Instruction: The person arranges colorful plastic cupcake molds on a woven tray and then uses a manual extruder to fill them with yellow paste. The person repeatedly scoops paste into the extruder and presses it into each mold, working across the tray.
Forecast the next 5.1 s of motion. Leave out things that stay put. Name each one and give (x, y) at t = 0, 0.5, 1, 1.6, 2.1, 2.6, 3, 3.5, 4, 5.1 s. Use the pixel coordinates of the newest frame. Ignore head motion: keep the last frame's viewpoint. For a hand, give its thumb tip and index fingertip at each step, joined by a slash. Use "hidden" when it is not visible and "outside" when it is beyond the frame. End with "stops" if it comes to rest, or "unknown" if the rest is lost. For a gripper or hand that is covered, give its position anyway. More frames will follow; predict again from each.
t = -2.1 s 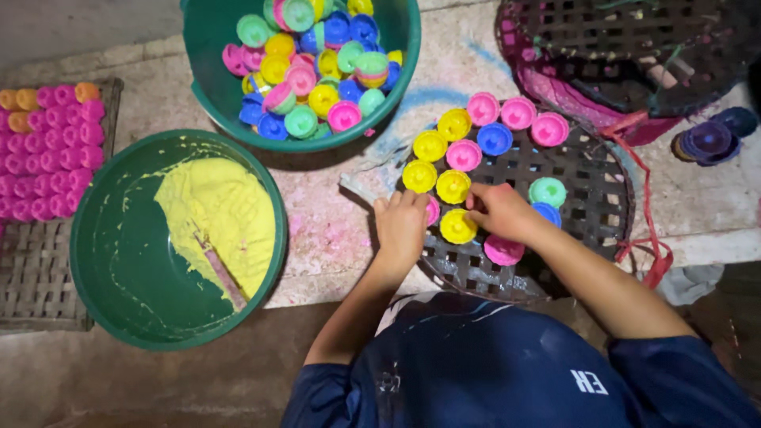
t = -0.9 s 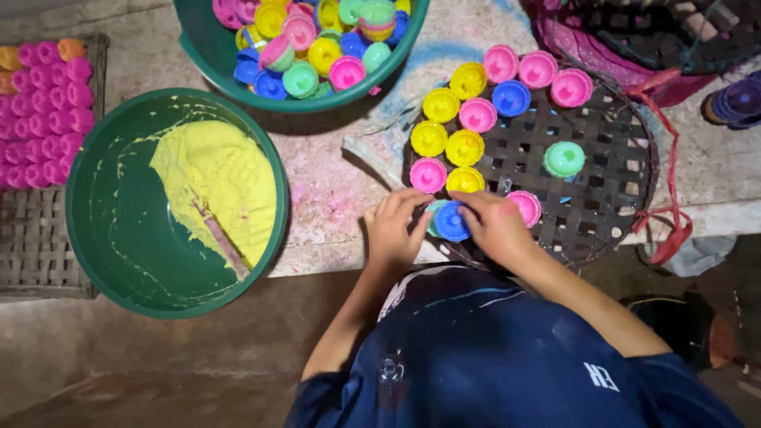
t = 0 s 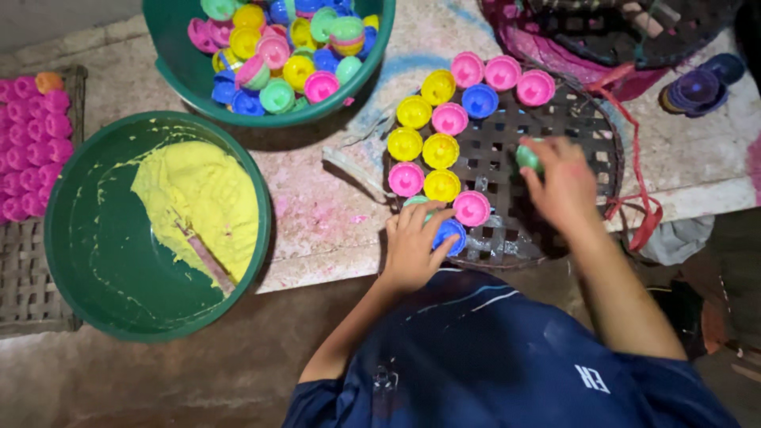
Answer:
mint green plastic mold: (529, 156) (504, 147) (483, 136) stops
mint green plastic mold: (416, 207) (432, 219) (440, 207) stops
yellow plastic mold: hidden hidden hidden hidden hidden (497, 107) (530, 113) stops
mint green plastic mold: hidden hidden hidden (337, 27) (406, 50) (492, 77) (598, 59) (642, 93) (631, 153) (610, 151)
pink plastic mold: hidden hidden hidden hidden hidden hidden (582, 62) (649, 71) (678, 92) (678, 92)
blue plastic mold: hidden hidden hidden hidden hidden hidden (241, 5) (372, 6) (613, 173) hidden
yellow plastic mold: hidden hidden hidden hidden hidden hidden (237, 16) (353, 24) (549, 178) (600, 122)
left hand: (456, 238)/(453, 210) (442, 233)/(440, 210) (325, 164)/(321, 142) (331, 72)/(326, 40) (285, 60)/(273, 23) (267, 51)/(244, 15) (247, 18)/outside (354, 37)/(345, 2) (538, 186)/(559, 161) (569, 169)/(571, 111)
right hand: (517, 178)/(520, 147) (507, 152)/(513, 129) (452, 90)/(451, 66) (378, 63)/(370, 37) (324, 29)/(336, 21) (482, 112)/(507, 66) (556, 90)/(614, 46) (572, 129)/(616, 84) (573, 176)/(589, 135) (669, 119)/(680, 105)

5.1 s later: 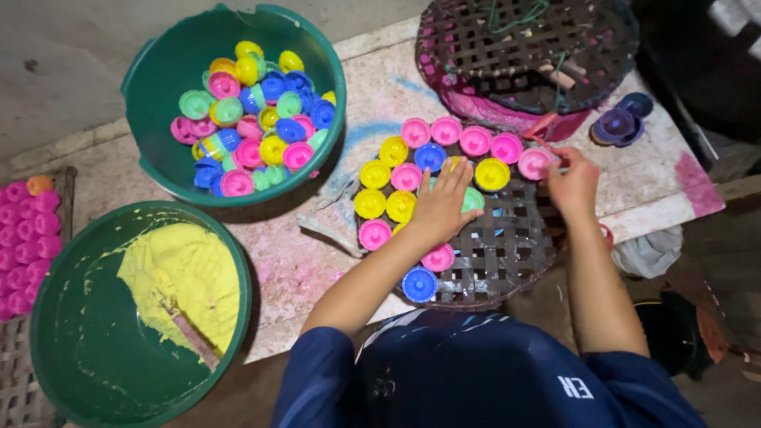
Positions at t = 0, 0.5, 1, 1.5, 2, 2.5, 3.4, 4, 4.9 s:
pink plastic mold: (536, 163) (480, 169) stops
yellow plastic mold: (492, 174) (480, 172) (527, 196) (569, 203) (549, 204) (544, 207) (502, 198) stops
pink plastic mold: hidden hidden hidden hidden hidden (303, 123) (489, 241) (463, 208) (463, 208)
mint green plastic mold: hidden hidden hidden hidden hidden hidden hidden (443, 247) (486, 248)
yellow plastic mold: hidden hidden hidden hidden (292, 124) (288, 137) (452, 233) (426, 228) (420, 226)
left hand: (479, 216)/(467, 167) (482, 212)/(461, 157) (470, 194)/(445, 145) (367, 150)/(342, 115) (332, 173)/(316, 136) (308, 150)/(301, 131) (455, 289)/(481, 242) (446, 248)/(440, 206) (439, 245)/(433, 205)
right hand: (550, 163)/(556, 151) (481, 176)/(484, 168) (528, 203)/(535, 193) (570, 209)/(576, 200) (540, 197)/(543, 189) (550, 207)/(551, 199) (516, 245)/(518, 225) (486, 228)/(495, 212) (507, 245)/(509, 233)

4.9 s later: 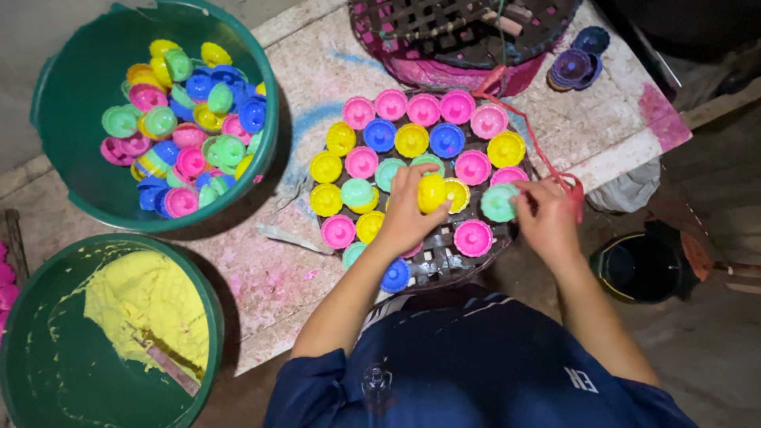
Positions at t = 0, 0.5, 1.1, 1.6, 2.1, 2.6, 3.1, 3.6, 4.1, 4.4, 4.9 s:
blue plastic mold: (394, 275) (394, 275) (394, 275) (394, 275) (394, 275) (399, 271) (386, 266) (376, 262) stops
mint green plastic mold: (501, 202) (469, 197) stops
yellow plastic mold: (453, 195) (434, 190) stops
yellow plastic mold: (430, 193) (451, 236) (445, 233) (445, 233) (446, 230) (417, 219) stops
pink plastic mold: (473, 238) (480, 244) (475, 254) (456, 263) (464, 262) (466, 258) (467, 254) (451, 255) stops
mint green plastic mold: (357, 193) (357, 193) (357, 193) (364, 197) (370, 178) (437, 283) (443, 267) (419, 265) stops
left hand: (449, 209)/(436, 169) (448, 228)/(456, 209) (465, 210)/(474, 169) (381, 203)/(363, 172) (377, 189)/(368, 162) (411, 258)/(403, 230) (459, 278)/(436, 223) (451, 265)/(416, 213) (425, 236)/(388, 194) (402, 181)/(363, 145) (387, 157)/(364, 124)
right hand: (516, 197)/(516, 184) (486, 251)/(489, 239) (490, 262)/(486, 250) (467, 256)/(458, 241) (460, 221)/(455, 200) (444, 269)/(449, 262) (459, 257)/(446, 222) (442, 251)/(432, 208) (429, 223)/(425, 178) (406, 177)/(403, 134) (396, 154)/(389, 115)

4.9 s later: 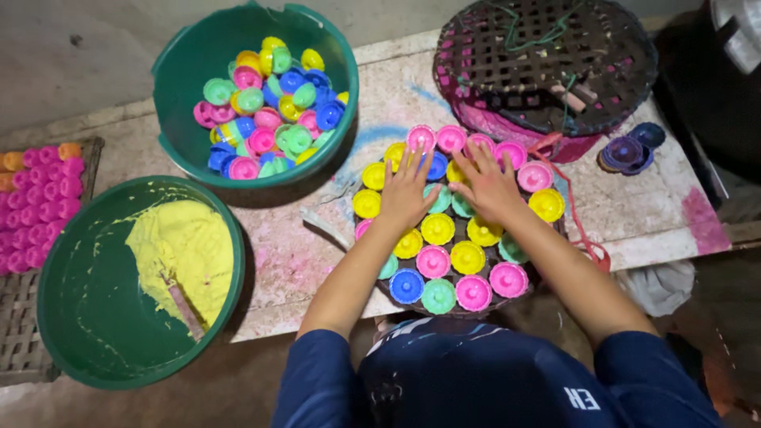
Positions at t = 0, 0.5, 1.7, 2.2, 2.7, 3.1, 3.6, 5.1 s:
wooden hand extruder with brass barrel: hidden hidden (336, 306) outside (128, 340) (137, 317) (138, 320) (143, 302)
wooden spatula: (182, 306) (182, 306) (182, 306) (182, 306) (179, 282) (177, 273) (255, 289) (128, 287)
left hand: (441, 189)/(429, 152) (405, 207)/(375, 169) (396, 341)/(399, 302) outside/(197, 407) (158, 365)/(171, 356) (168, 311)/(154, 300) (175, 316)/(154, 306) (172, 295)/(125, 277)
right hand: (450, 188)/(455, 151) (581, 104)/(600, 93) (383, 338)/(375, 286) outside/(284, 414) (157, 244)/(112, 238) (241, 254)/(234, 236) (337, 275)/(316, 267) (221, 256)/(213, 249)

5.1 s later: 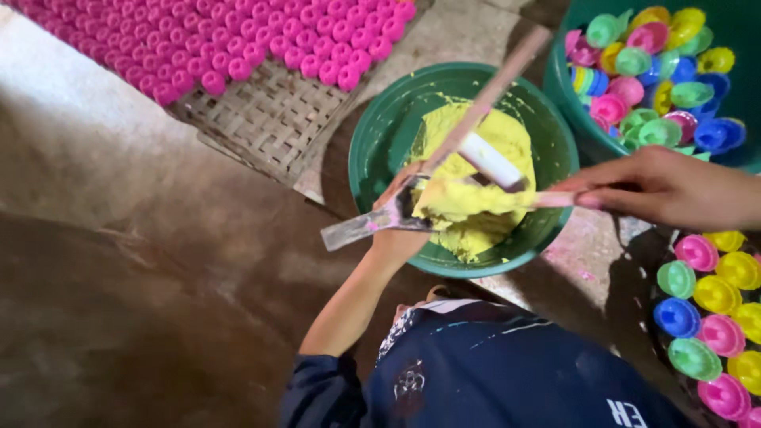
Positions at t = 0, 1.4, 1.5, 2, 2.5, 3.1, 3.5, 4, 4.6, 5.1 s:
wooden hand extruder with brass barrel: (416, 200) (402, 153) (417, 170) (394, 182) (420, 191) (384, 156) (363, 123) (606, 263) outside outside
wooden spatula: (517, 200) (470, 191) (495, 195) (461, 186) (481, 192) (455, 203) (454, 208) (471, 154) stops
left hand: (443, 208)/(419, 166) (418, 165)/(402, 127) (422, 168)/(407, 129) (422, 198)/(415, 181) (434, 209)/(430, 172) (412, 166)/(393, 139) (381, 143)/(359, 117) (557, 286)/(578, 255) (720, 343)/(747, 303) (679, 207)/outside
right hand: (574, 208)/(541, 190) (504, 209)/(493, 188) (524, 200)/(509, 189) (528, 202)/(510, 191) (464, 211)/(461, 204) (474, 222)/(464, 200) (478, 226)/(466, 204) outside/(725, 126) outside outside/(753, 353)

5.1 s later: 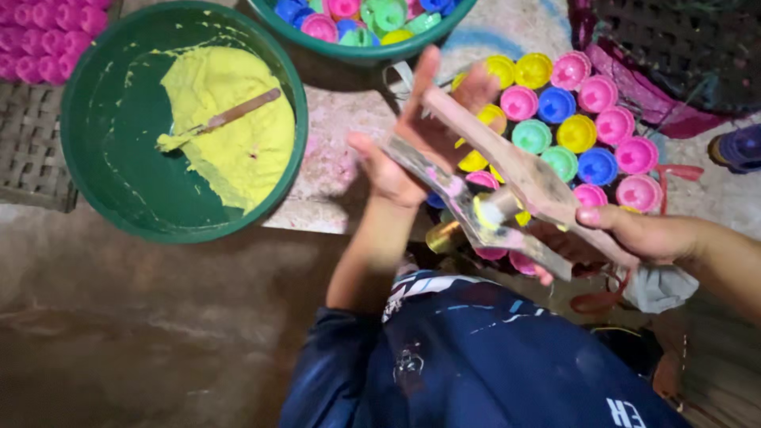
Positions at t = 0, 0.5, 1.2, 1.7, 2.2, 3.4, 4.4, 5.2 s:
wooden hand extruder with brass barrel: (511, 196) (502, 176) (490, 180) (493, 179) (509, 161) outside (570, 168) (556, 153)
round dark woven tray: (547, 166) (547, 166) (547, 166) (547, 166) (547, 166) (548, 169) (591, 159) (591, 159)
left hand: (348, 147)/(440, 57) (390, 123)/(410, 105) (386, 120)/(407, 115) (392, 107)/(414, 105) (402, 90)/(428, 91) (429, 211)/(426, 180) (465, 84)/(503, 85) (460, 82)/(480, 94)
right hand: (583, 213)/(534, 250) (552, 181)/(545, 224) (532, 194)/(533, 228) (532, 190)/(530, 222) (553, 177)/(552, 202) outside/(717, 197) (613, 177)/(583, 223) (595, 169)/(598, 195)

